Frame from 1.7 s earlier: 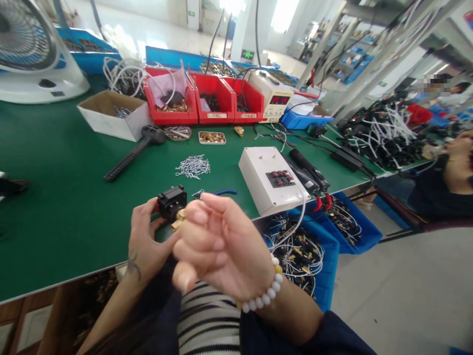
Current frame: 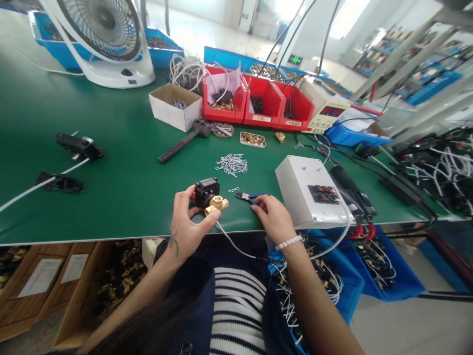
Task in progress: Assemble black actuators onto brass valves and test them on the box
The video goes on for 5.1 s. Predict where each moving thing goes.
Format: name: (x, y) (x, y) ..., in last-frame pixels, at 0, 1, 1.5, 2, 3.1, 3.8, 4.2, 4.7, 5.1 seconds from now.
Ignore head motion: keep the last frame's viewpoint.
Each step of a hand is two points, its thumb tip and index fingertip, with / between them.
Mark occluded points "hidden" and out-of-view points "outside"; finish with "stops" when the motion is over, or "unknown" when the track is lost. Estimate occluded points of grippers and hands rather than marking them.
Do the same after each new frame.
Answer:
black actuator with brass valve and cable: (211, 196) (212, 196) (231, 212) (241, 224) (221, 200) (225, 203) stops
blue-handled pliers: (251, 199) (251, 199) (251, 199) (251, 199) (259, 198) (340, 164) (297, 181) (360, 169) (262, 199)
small metal retaining clip: (234, 189) (241, 196) (248, 203) (244, 218) (221, 196) (225, 203) stops
left hand: (217, 210)/(200, 187) (218, 214)/(201, 187) (236, 235)/(220, 190) (248, 249)/(233, 193) (229, 216)/(217, 184) (228, 222)/(220, 186) stops
right hand: (254, 205)/(253, 203) (233, 203)/(232, 203) (255, 201)/(245, 199) (260, 212)/(248, 217) (259, 209)/(261, 195) (301, 184)/(306, 173) (275, 192)/(273, 184) (295, 180)/(298, 169) (272, 195)/(270, 186)

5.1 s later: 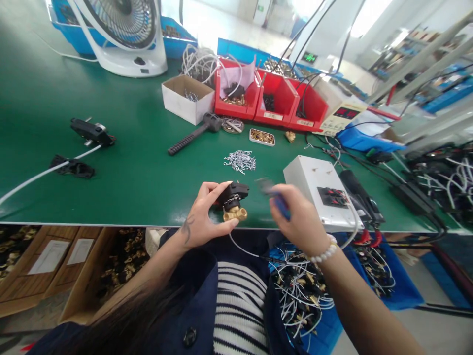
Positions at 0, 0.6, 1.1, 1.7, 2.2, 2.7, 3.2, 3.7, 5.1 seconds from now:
blue-handled pliers: (275, 197) (277, 196) (278, 196) (363, 169) (259, 206) (281, 192) (330, 187) (296, 204) (345, 197)
left hand: (234, 219)/(232, 183) (235, 220)/(233, 183) (236, 221)/(234, 183) (237, 221)/(234, 183) (238, 221)/(235, 185) (239, 221)/(236, 184) (238, 221)/(237, 185) (244, 230)/(231, 180) (243, 222)/(232, 206)

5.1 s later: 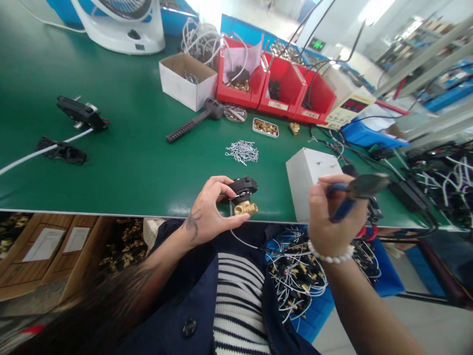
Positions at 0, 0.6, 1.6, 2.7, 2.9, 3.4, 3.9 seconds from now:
blue-handled pliers: (353, 192) (286, 195) (267, 205) (266, 204) (323, 203) (264, 202) (308, 194)
right hand: (302, 191)/(300, 182) (291, 194)/(285, 190) (287, 201)/(277, 199) (290, 199)/(278, 197) (305, 193)/(299, 188) (287, 200)/(275, 198) (297, 191)/(288, 187)

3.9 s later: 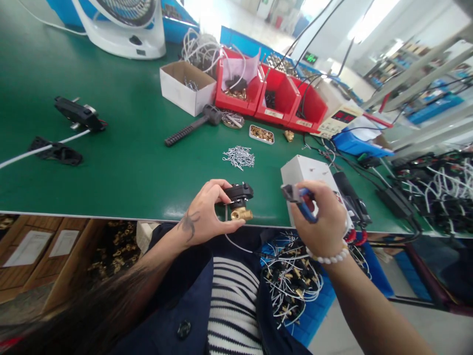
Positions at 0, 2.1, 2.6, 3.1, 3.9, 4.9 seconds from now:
black actuator with brass valve and cable: (240, 200) hidden hidden (260, 196) (266, 208) (268, 215)
blue-handled pliers: (301, 199) hidden hidden hidden hidden (268, 197)

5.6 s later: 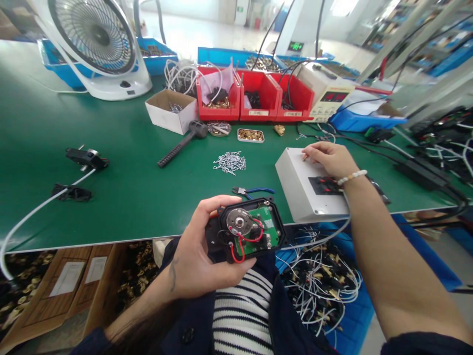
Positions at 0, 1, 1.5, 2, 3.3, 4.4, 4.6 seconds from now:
black actuator with brass valve and cable: (248, 230) (241, 216) (228, 203) (220, 202) (217, 202) (209, 200) (207, 203)
left hand: (251, 255)/(244, 201) (238, 222)/(236, 192) (209, 188)/(229, 187) (198, 189)/(217, 181) (192, 177)/(219, 184) (182, 185)/(209, 184) (183, 188)/(211, 186)
right hand: (303, 149)/(300, 153) (315, 138)/(316, 142) unknown

